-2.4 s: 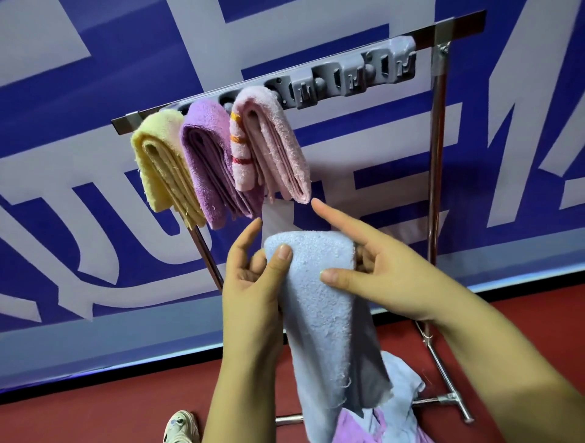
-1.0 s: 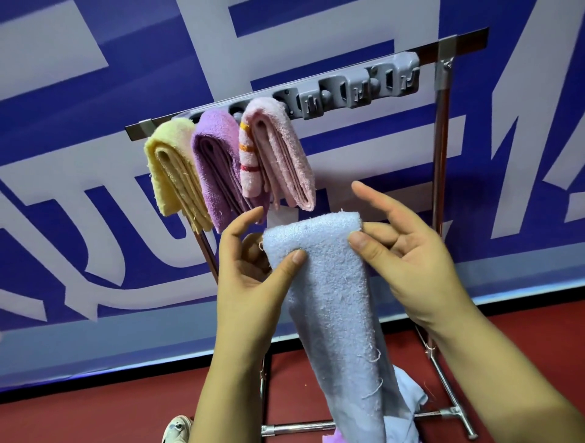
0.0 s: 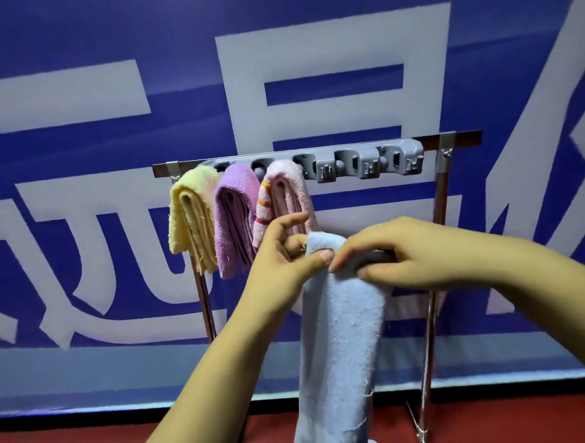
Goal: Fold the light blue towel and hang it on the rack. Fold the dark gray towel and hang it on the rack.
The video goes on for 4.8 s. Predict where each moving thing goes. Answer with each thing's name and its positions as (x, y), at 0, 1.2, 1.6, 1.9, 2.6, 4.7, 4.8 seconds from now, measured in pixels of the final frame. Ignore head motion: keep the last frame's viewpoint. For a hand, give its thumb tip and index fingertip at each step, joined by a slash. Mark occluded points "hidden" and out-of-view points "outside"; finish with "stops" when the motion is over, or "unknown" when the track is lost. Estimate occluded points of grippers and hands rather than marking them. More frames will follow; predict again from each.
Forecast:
light blue-gray towel: (340, 333) (333, 228) (333, 197) (338, 165) (319, 201) hidden hidden
left hand: (330, 257)/(313, 218) (295, 155)/(340, 167) (336, 113)/(315, 122) (329, 176)/(329, 124) (317, 157)/(311, 146) outside outside
right hand: (356, 273)/(323, 270) (301, 132)/(304, 133) (337, 85)/(333, 81) (388, 93)/(381, 92) (401, 205)/(393, 203) unknown

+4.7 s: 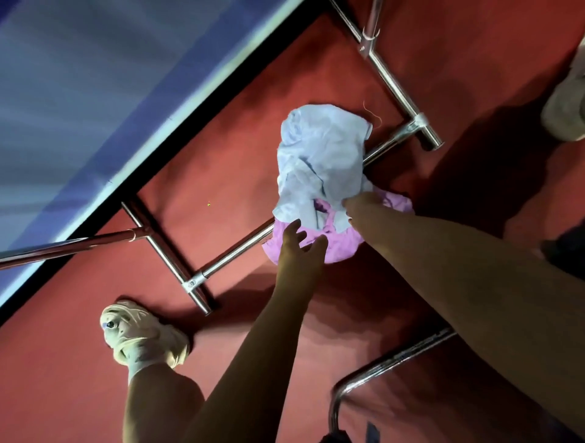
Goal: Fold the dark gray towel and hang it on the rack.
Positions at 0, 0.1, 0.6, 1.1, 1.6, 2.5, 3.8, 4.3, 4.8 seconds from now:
light blue terry towel: hidden (322, 161) (327, 207) hidden hidden hidden hidden hidden hidden
left hand: (322, 237)/(300, 218) (320, 232)/(297, 214) (314, 278)/(271, 235) unknown

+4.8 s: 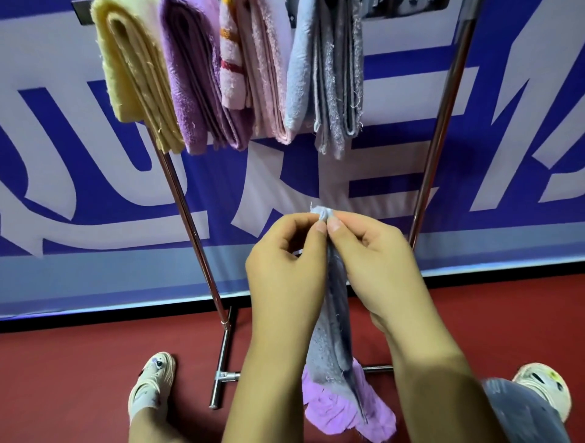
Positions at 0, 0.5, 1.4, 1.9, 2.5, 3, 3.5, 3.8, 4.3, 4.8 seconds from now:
light blue terry towel: (333, 315) (340, 293) (342, 295) (339, 269) (313, 213) (305, 286) (315, 295) (323, 301) (322, 315) (321, 292)
left hand: (319, 222)/(334, 219) (306, 213)/(331, 223) (312, 272)/(312, 238) (261, 232)/(239, 226) (214, 158)/(200, 148) (237, 200)/(222, 218) (291, 206)/(277, 214) (308, 206)/(295, 207) (287, 203)/(297, 195) (302, 234)/(269, 183)
right hand: (328, 218)/(305, 216) (350, 200)/(326, 207) (368, 181)/(342, 193) (398, 147)/(378, 162) (439, 96)/(403, 104) (365, 179)/(349, 183) (325, 194)/(309, 189) (313, 199)/(294, 189) (298, 212)/(293, 180) (334, 194)/(315, 188)

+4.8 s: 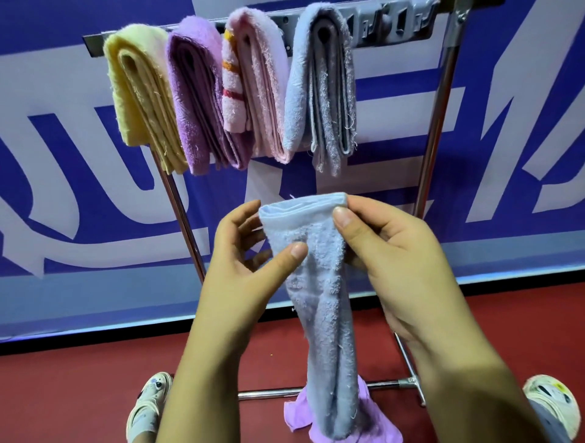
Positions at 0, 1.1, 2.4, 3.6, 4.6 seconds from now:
light blue terry towel: (322, 306) (319, 260) (317, 254) (296, 257) (341, 344)
left hand: (302, 250)/(270, 202) (336, 169)/(318, 146) (328, 110)/(307, 118) (289, 92)/(280, 94) (309, 263)/(326, 282)
right hand: (331, 212)/(313, 207) (323, 150)/(305, 134) (353, 276)/(344, 271) (336, 302)/(315, 301) (354, 275)/(339, 264)

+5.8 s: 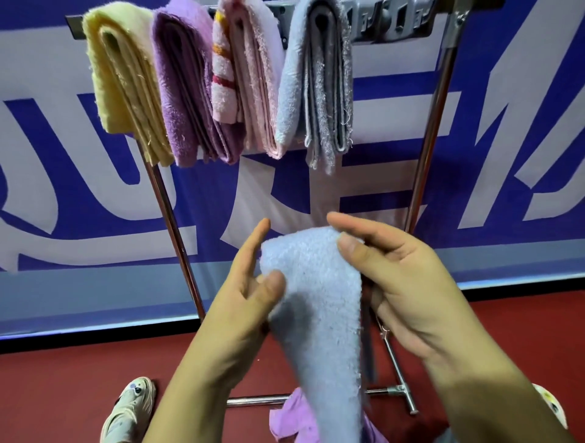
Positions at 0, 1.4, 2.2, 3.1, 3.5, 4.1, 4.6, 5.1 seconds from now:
light blue terry towel: (320, 315) (319, 292) (316, 267) (335, 251) (359, 221) (391, 108) (408, 64) (377, 26)
left hand: (302, 285)/(283, 217) (308, 241)/(277, 176) (293, 208)/(282, 145) (315, 185)/(289, 123) (352, 143)/(334, 87) outside outside outside/(350, 14)
right hand: (342, 252)/(325, 223) (345, 216)/(330, 186) (341, 214)/(334, 157) (373, 173)/(371, 110) (390, 147)/(380, 102) outside outside outside

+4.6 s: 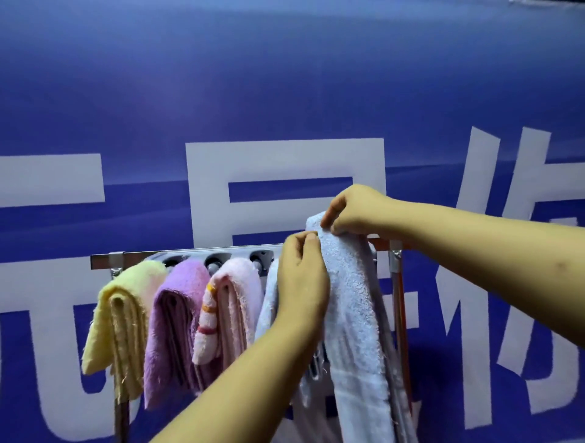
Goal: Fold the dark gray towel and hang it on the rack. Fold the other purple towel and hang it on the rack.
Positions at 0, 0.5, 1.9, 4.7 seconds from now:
light blue terry towel: (358, 324) (332, 281) (330, 303) (338, 341)
left hand: (311, 236)/(321, 234) (312, 254)/(312, 263) (318, 256)/(324, 252) outside
right hand: (336, 227)/(319, 228) (300, 226)/(289, 221) (383, 337)/(378, 331) outside

